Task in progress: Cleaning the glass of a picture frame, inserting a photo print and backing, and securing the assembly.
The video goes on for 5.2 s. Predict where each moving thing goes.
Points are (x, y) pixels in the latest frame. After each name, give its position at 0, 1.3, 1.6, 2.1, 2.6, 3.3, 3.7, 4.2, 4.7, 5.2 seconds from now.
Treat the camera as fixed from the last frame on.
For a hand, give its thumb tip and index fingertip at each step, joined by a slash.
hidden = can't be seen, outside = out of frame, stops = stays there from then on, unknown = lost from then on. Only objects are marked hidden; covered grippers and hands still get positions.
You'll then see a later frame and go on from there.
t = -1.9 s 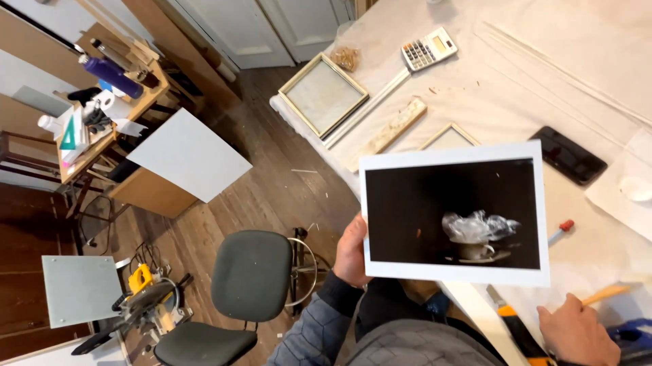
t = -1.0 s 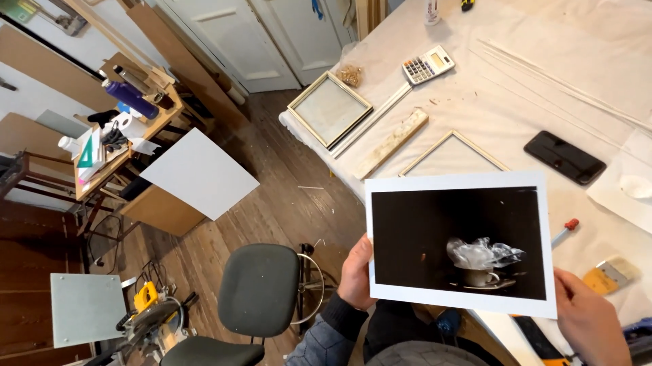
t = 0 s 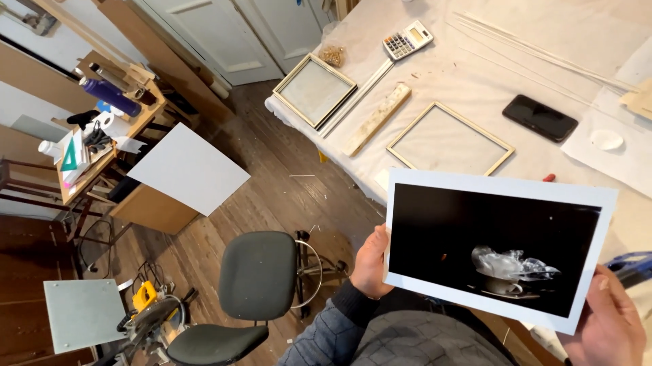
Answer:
teacup photo print with brown backing board: (491, 249) (472, 308) (474, 314) (469, 315) (467, 315) (443, 327) (448, 319) (472, 296) (460, 270) (456, 263)
left hand: (379, 226)/(411, 219) (421, 232)/(428, 204) (473, 276)/(494, 260) (458, 279)/(477, 261) (460, 288)/(483, 262) (450, 295)/(472, 266) (432, 274)/(445, 256) (384, 240)/(397, 240) (384, 241)/(392, 234) (382, 238)/(391, 231)
right hand: (605, 278)/(579, 260) (560, 339)/(552, 329) (539, 332)/(527, 324) (524, 326)/(517, 316) (524, 327)/(528, 325) (527, 338)/(510, 327) (535, 330)/(521, 323) (564, 314)/(545, 302) (547, 290)/(530, 278) (539, 282)/(523, 270)

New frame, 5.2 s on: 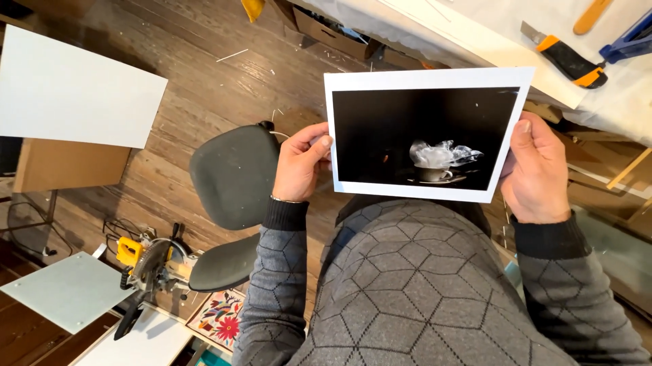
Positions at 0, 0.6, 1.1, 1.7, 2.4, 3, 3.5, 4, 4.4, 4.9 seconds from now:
teacup photo print with brown backing board: (422, 136) (421, 135) (422, 128) (442, 93) (524, 52) outside (621, 142) (649, 165) outside outside
left hand: (327, 138)/(334, 125) (327, 139)/(336, 131) (327, 165)/(332, 163) (348, 88)/(360, 81) (430, 16)/(442, 10) outside (593, 38)/(612, 20) outside outside outside
right hand: (525, 123)/(501, 114) (521, 118)/(497, 111) (526, 111)/(503, 105) (549, 73)/(524, 68) (637, 25)/(601, 23) (569, 13)/(566, 1) (565, 106)/(560, 94) (585, 159)/(577, 138) outside/(633, 95) outside

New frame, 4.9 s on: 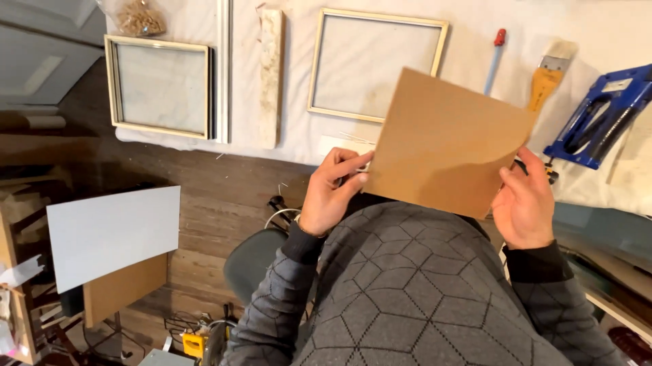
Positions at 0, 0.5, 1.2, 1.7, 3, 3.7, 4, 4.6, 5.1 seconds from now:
teacup photo print with brown backing board: (448, 145) (387, 102) (373, 59) (373, 58) (367, 56) (369, 58) (371, 57) (366, 58) (367, 50)
left hand: (365, 178)/(370, 154) (309, 125)/(313, 107) (305, 82)/(307, 68) (306, 81)/(308, 66) (305, 79)/(307, 66) (301, 82)/(301, 71) (306, 87)/(303, 59) (308, 90)/(311, 68) (306, 88)/(306, 60)
right hand: (509, 171)/(512, 142) (436, 124)/(448, 92) (419, 71)/(427, 43) (420, 69)/(429, 41) (418, 68)/(427, 39) (417, 73)/(428, 48) (415, 86)/(427, 60) (412, 93)/(419, 64) (415, 94)/(423, 63)

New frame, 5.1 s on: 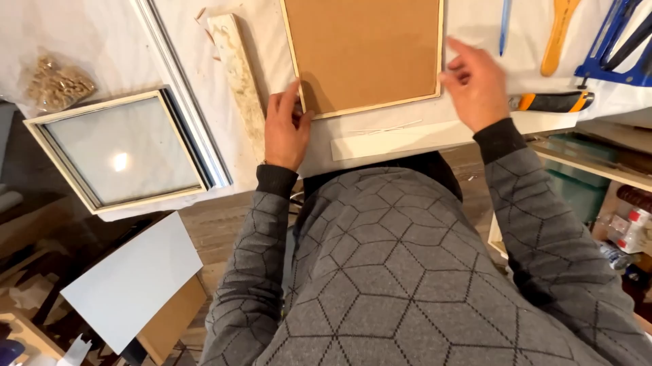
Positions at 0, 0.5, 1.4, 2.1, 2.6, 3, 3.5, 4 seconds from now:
orange and black utility knife: (552, 102) (552, 102) (408, 51) outside outside outside (222, 6) (231, 29)
left hand: (309, 115)/(298, 82) (310, 114)/(296, 85) (333, 104)/(336, 77) (340, 104)/(338, 75) stops
right hand: (440, 83)/(444, 43) (519, 60)/(529, 49) (441, 26)/(437, 21) outside outside (284, 2)/outside (276, 11)/(294, 11) (287, 29)/(309, 37)

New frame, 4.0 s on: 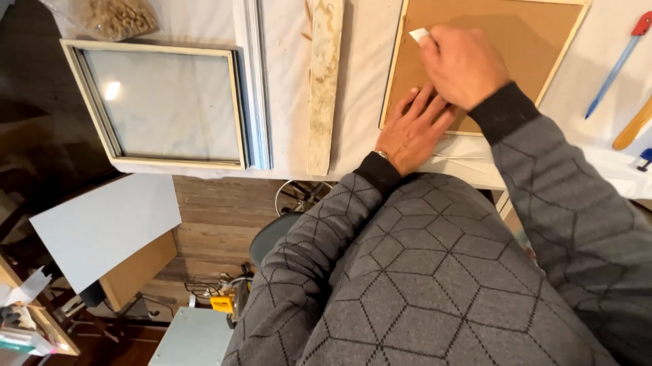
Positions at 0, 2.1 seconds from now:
orange and black utility knife: (421, 37) (516, 132)
left hand: (437, 126)/(454, 101) (408, 62)/(389, 53)
right hand: (427, 38)/(440, 51) (426, 109)/(438, 112)

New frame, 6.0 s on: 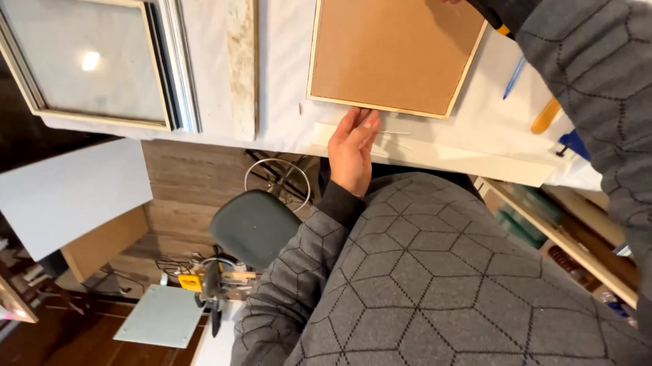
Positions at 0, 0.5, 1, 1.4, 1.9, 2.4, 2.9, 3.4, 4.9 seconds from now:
teacup photo print with brown backing board: (392, 49) (393, 48) (386, 24) stops
orange and black utility knife: hidden hidden (482, 169) (424, 87) outside outside outside outside (333, 103)
light wooden picture frame with glass: (392, 49) (390, 47) (395, 28) stops
left hand: (366, 127)/(361, 106) (368, 126)/(365, 106) (340, 116)/(351, 104) (334, 105)/(340, 83) (359, 73)/(366, 40) (355, 68)/(359, 36) (357, 70)/(360, 36) (360, 72)/(366, 41) outside

